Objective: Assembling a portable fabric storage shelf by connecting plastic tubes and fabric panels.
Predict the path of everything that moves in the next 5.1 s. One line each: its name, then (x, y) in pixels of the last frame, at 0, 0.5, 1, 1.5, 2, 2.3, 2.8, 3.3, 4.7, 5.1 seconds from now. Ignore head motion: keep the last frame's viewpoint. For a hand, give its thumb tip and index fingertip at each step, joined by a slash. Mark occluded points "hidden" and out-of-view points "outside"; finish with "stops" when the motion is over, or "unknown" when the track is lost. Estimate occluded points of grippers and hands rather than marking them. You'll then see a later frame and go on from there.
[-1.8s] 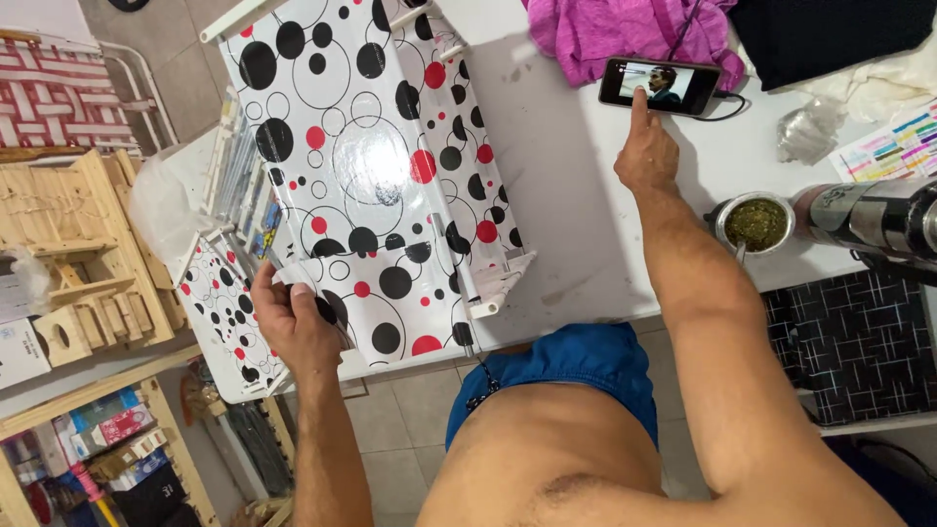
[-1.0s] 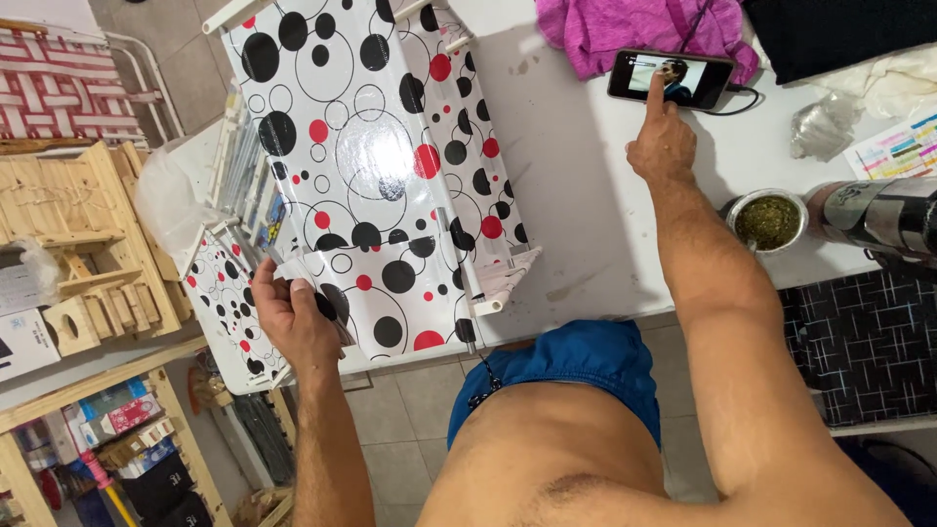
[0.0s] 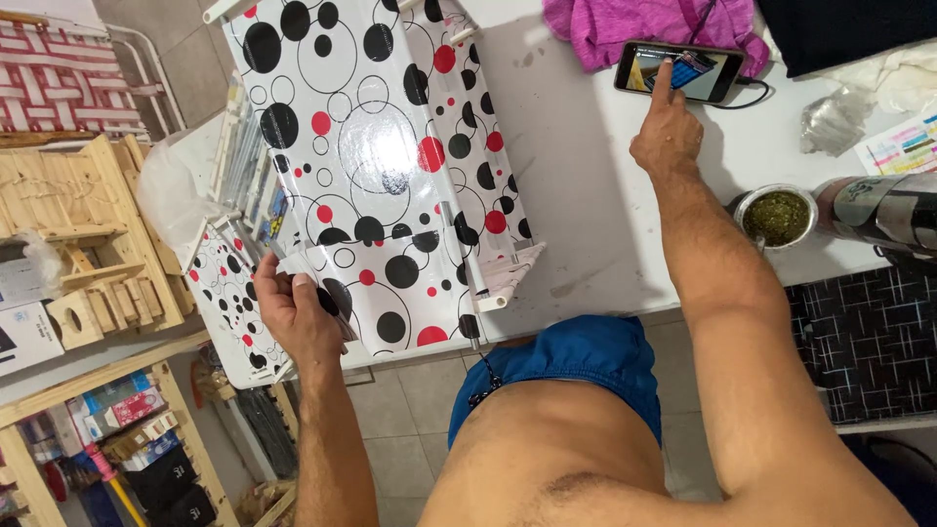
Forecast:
polka-dot side panel with metal rods: (392, 296) (393, 297) (385, 284) (360, 293) (330, 314) (323, 341) (323, 359) (384, 343) (322, 377) (299, 395)
left hand: (297, 279)/(276, 253) (300, 280)/(273, 251) (297, 280)/(268, 251) (292, 280)/(265, 253) (234, 313)/(181, 279) (236, 347)/(156, 337) (240, 369)/(184, 367) (271, 371)/(223, 375) (253, 406)/(222, 399) (199, 408)/(197, 383)
right hand: (636, 139)/(670, 63) (619, 165)/(631, 159) (485, 275)/(493, 243) (410, 281)/(432, 240) (414, 284)/(376, 199) (451, 300)/(429, 258) (452, 319)/(448, 323) (514, 304)/(515, 300) (432, 365)/(450, 357) (419, 388)/(446, 328)

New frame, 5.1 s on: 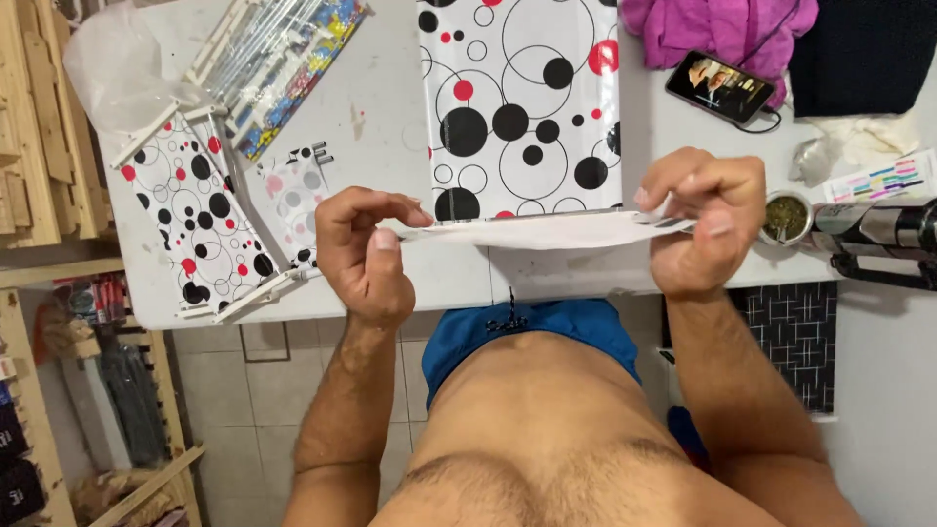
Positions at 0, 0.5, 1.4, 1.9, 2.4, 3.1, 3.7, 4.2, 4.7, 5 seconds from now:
polka-dot fabric shelf unit: (520, 110) (520, 110) (520, 110) (491, 10) (500, 86) (551, 133) (584, 138) (584, 128) (563, 88) (571, 118)
polka-dot side panel with metal rods: hidden hidden (552, 279) (695, 90) outside (495, 62) outside outside outside outside
polka-dot side panel with metal rods: (296, 205) (296, 205) (296, 205) (296, 205) (296, 205) (296, 205) (291, 214) (296, 207) (275, 164) (451, 134)
left hand: (387, 231)/(385, 203) (390, 223)/(417, 195) (379, 154)/(396, 141) (427, 9)/(407, 4) (541, 79)/(561, 59) (506, 339)/(506, 318) (341, 262)/(343, 254) (327, 238)/(339, 233) (219, 144)/(204, 113) (299, 180)/(264, 87)
right hand: (725, 213)/(701, 185) (727, 211)/(688, 224) (697, 251)/(694, 191) (739, 281)/(741, 270) (691, 279)/(693, 270) (582, 186)/(582, 153) (694, 167)/(680, 150) (699, 205)/(706, 180) (657, 175)/(679, 127) (540, 176)/(588, 120)

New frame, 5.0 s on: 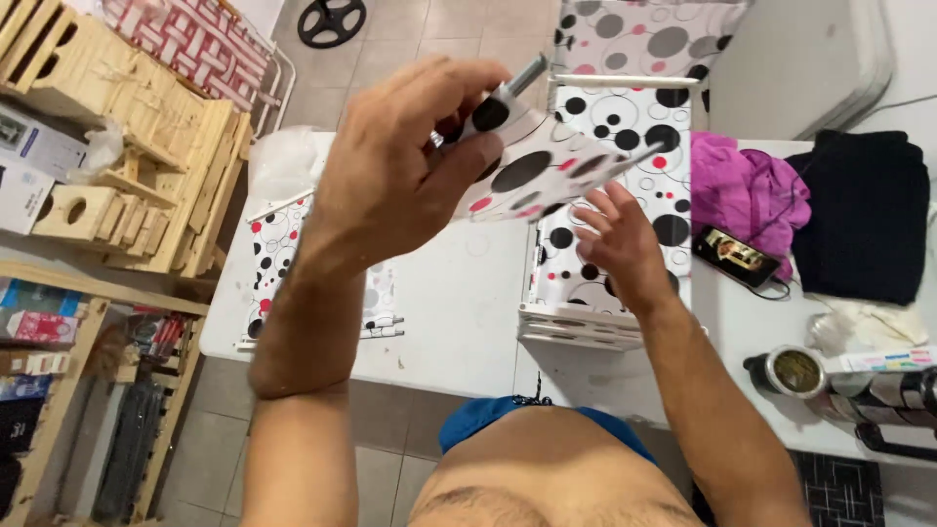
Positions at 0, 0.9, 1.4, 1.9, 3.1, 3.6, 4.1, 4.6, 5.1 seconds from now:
polka-dot side panel with metal rods: (542, 164) (657, 276) (649, 274) (652, 282) (636, 282) (636, 285) (647, 285) (646, 283) (657, 254)
left hand: (490, 129)/(497, 88) (540, 257)/(529, 214) (537, 261)/(524, 219) (537, 279)/(525, 253) (534, 288)/(528, 264) (530, 286)/(527, 265) (532, 285)/(533, 271) (541, 271)/(537, 267) (537, 254)/(558, 235)
right hand: (584, 235)/(621, 208) (734, 312)/(809, 238) (728, 312)/(795, 243) (730, 322)/(788, 264) (747, 306)/(780, 297) (754, 316)/(744, 319) (753, 303)/(753, 318) (782, 308)/(810, 306) (785, 286)/(770, 278)

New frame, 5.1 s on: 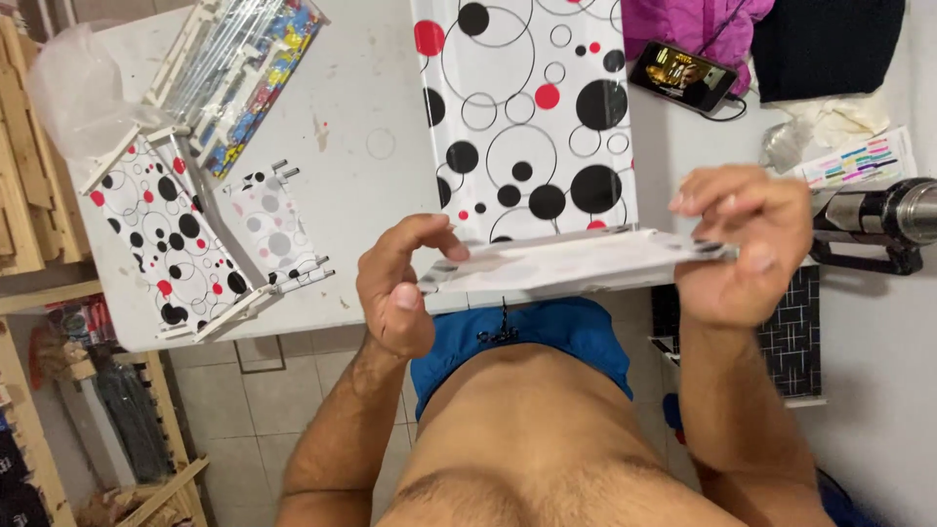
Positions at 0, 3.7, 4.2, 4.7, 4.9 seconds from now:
polka-dot fabric shelf unit: (524, 120) (554, 104) (412, 111) (430, 170) (437, 183)
polka-dot side panel with metal rods: hidden outside (123, 69) (229, 231) (206, 262)
polka-dot side panel with metal rods: (574, 259) (611, 247) (616, 35) hidden hidden
polka-dot shelf tier with white plastic ends: (168, 237) hidden hidden outside (516, 36)
left hand: (410, 282)/(440, 220) outside (192, 192)/(223, 200) (293, 356)/(277, 264) (115, 291)/(158, 225)

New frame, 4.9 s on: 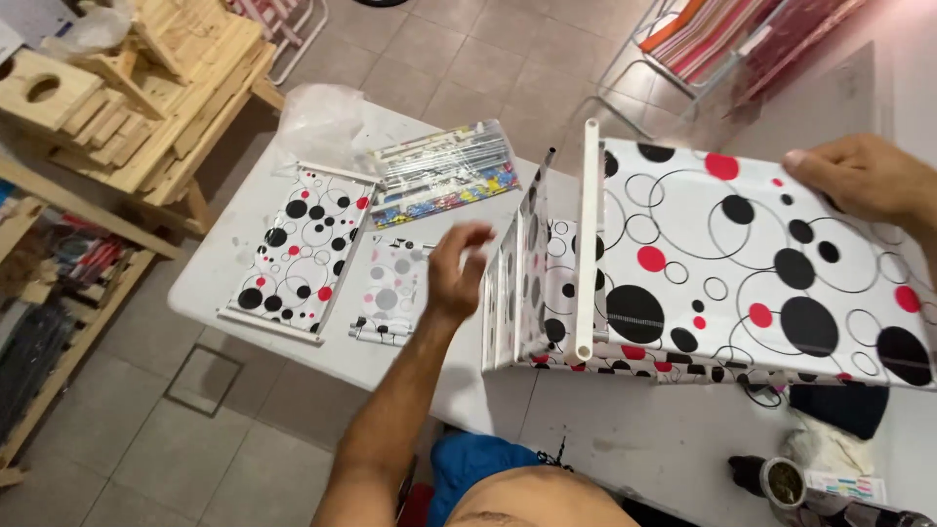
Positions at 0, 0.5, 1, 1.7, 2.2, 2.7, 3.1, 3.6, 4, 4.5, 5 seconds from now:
polka-dot fabric shelf unit: (615, 315) (615, 315) (615, 315) (615, 315) (615, 315) (615, 315) (615, 315) (615, 315) (615, 315) (615, 315) (669, 287)
polka-dot side panel with metal rods: (530, 271) (533, 272) (531, 269) (524, 271) (526, 272) (520, 275) (525, 270) (525, 236) (522, 240) (522, 238) (510, 229)
polka-dot shelf tier with white plastic ends: (761, 263) (718, 249) (727, 250) (716, 248) (713, 249) (706, 249) (662, 233) (618, 215) (625, 213) (620, 217) (690, 230)
left hand: (480, 252)/(493, 231) (530, 137)/(563, 155) (535, 138)/(565, 153) (535, 133)/(543, 168) (535, 133)/(547, 168) (555, 135)/(540, 165) (536, 133)/(539, 140) (535, 335)/(516, 339) (530, 332)/(521, 334) (531, 337)/(517, 336) (519, 308)/(502, 269)
right hand: (784, 157)/(789, 206) (742, 168)/(749, 208) (755, 170)/(768, 210) (747, 167)/(755, 207) (760, 158)/(788, 204) (747, 167)/(771, 211) (669, 209)/(680, 157) (554, 308)/(522, 314) (573, 312)/(544, 312) (551, 323)/(520, 312) unknown

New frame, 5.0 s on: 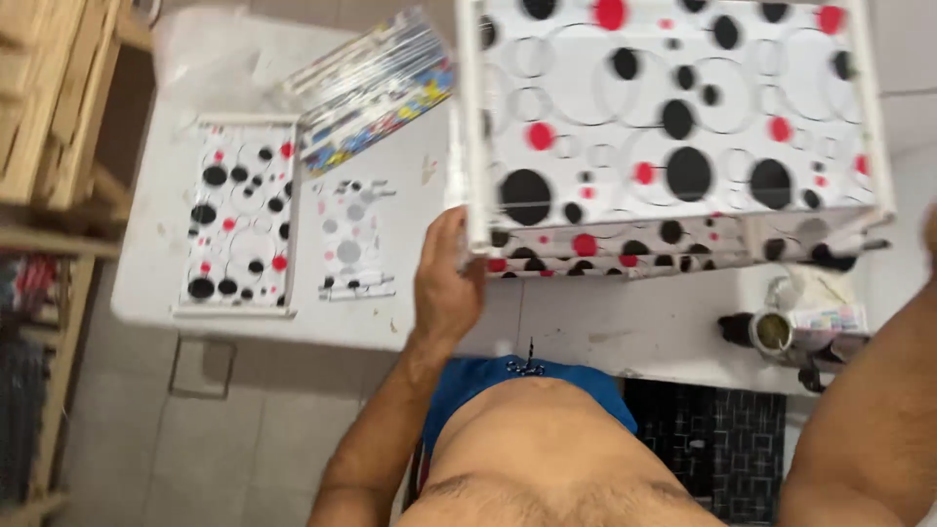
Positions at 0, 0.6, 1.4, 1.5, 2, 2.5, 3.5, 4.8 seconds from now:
polka-dot fabric shelf unit: (651, 176) (724, 189) (738, 178) (738, 178) (738, 178) (738, 178) (701, 179) (618, 161)
polka-dot side panel with metal rods: (813, 242) (854, 275) (907, 319) (904, 318) (702, 324) (700, 318) (739, 267) (635, 226)
polka-dot shelf tier with white plastic ends: (674, 110) (788, 163) outside outside (889, 203) (868, 189) (786, 156) (693, 139)
left hand: (491, 250)/(462, 207) (608, 106)/(612, 70) (695, 311)/(688, 293) (695, 312)/(688, 294) (690, 306)/(690, 290) (689, 301)/(693, 287) (604, 233)/(603, 238) (765, 271)/(768, 261)

